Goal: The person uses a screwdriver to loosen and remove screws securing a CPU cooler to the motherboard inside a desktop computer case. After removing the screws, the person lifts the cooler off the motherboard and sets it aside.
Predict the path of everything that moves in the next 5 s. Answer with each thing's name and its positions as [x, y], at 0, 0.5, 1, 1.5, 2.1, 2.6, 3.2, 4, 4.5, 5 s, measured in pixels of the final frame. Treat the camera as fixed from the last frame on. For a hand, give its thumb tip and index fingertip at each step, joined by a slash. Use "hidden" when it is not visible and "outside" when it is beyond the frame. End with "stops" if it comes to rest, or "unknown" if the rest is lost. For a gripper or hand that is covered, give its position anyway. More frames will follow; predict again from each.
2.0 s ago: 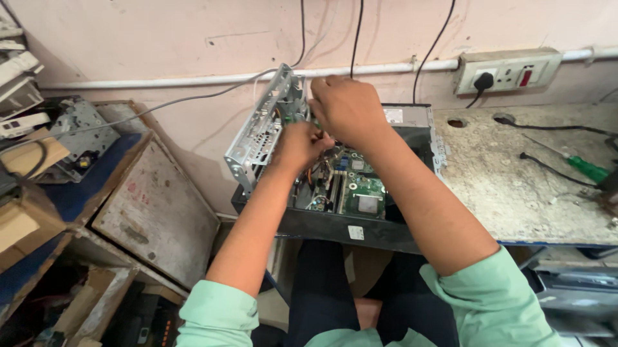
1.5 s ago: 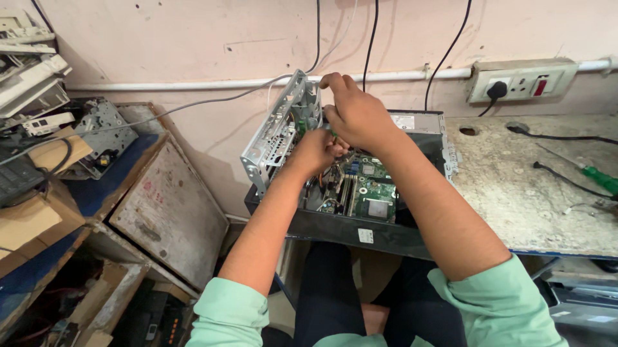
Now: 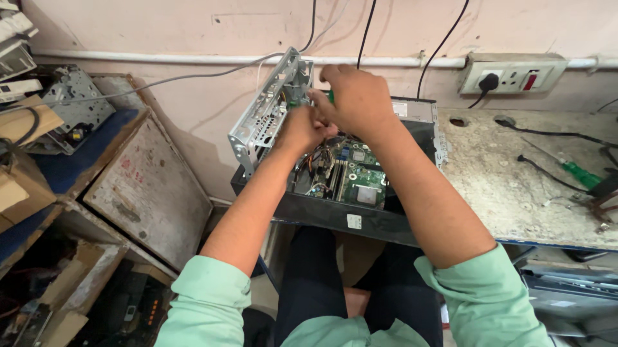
green-handled screwdriver: [328, 108] [329, 106] [332, 116] [334, 115] [330, 109] [333, 106] [337, 110] [336, 112] [332, 108] [350, 89]
left hand: [335, 132]/[334, 127] [336, 128]/[338, 125] [337, 135]/[335, 133] [337, 136]/[330, 133] [336, 128]/[333, 126] [339, 124]/[335, 122] [340, 130]/[340, 130] [339, 129]/[340, 127] [337, 122]/[339, 122] [348, 121]/[346, 118]
right hand: [321, 91]/[329, 80] [321, 92]/[332, 83] [321, 89]/[329, 77] [322, 95]/[326, 78] [328, 88]/[327, 71] [325, 80]/[322, 65] [333, 57]/[334, 64] [321, 70]/[331, 72] [318, 85]/[329, 66] [335, 71]/[343, 40]

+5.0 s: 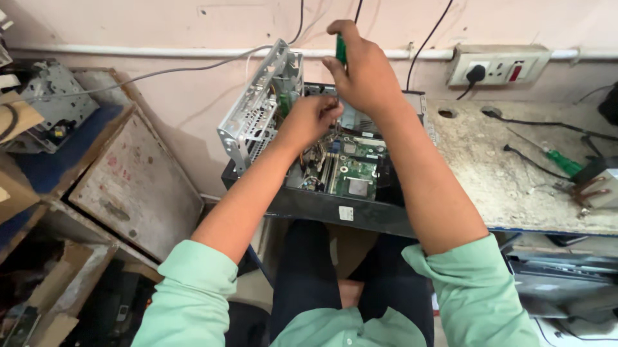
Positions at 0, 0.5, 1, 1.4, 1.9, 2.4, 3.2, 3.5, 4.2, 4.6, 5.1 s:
green-handled screwdriver: [340, 81] [377, 55] [349, 94] [356, 96] [349, 99] [346, 103] [358, 105] [353, 102] [356, 96] [361, 101] [363, 100]
left hand: [339, 113]/[337, 111] [367, 101]/[366, 99] [348, 124]/[347, 122] [355, 121]/[354, 123] [351, 125]/[355, 128] [357, 123]/[354, 121] [360, 126]/[359, 123] [362, 124]/[365, 119] [362, 123]/[366, 118] [358, 121]/[365, 120] [363, 120]/[367, 116]
right hand: [325, 63]/[332, 31] [368, 35]/[373, 16] [336, 83]/[343, 62] [347, 81]/[355, 63] [337, 84]/[349, 69] [339, 72]/[353, 65] [353, 69]/[367, 62] [352, 72]/[357, 60] [356, 71]/[350, 47] [345, 83]/[344, 61] [345, 77]/[347, 57]

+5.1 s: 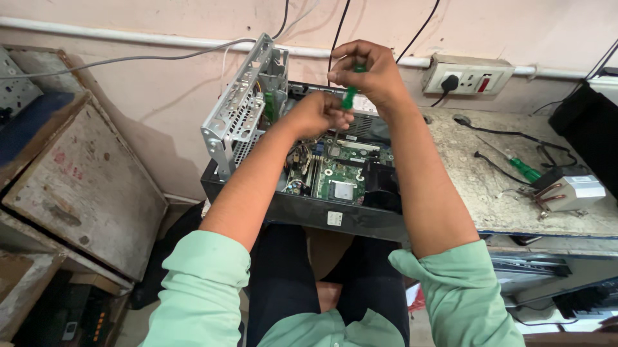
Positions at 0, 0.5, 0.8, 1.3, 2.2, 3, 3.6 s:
left hand: [346, 122]/[350, 119] [346, 129]/[344, 124] [346, 131]/[344, 124] [346, 129]/[349, 123] [341, 130]/[344, 130] [346, 137]/[348, 129] [351, 138]/[356, 131]
right hand: [333, 78]/[335, 58] [330, 80]/[332, 60] [329, 80]/[332, 60] [329, 78]/[333, 59] [322, 62]/[321, 69] [323, 72]/[328, 64] [322, 72]/[327, 64]

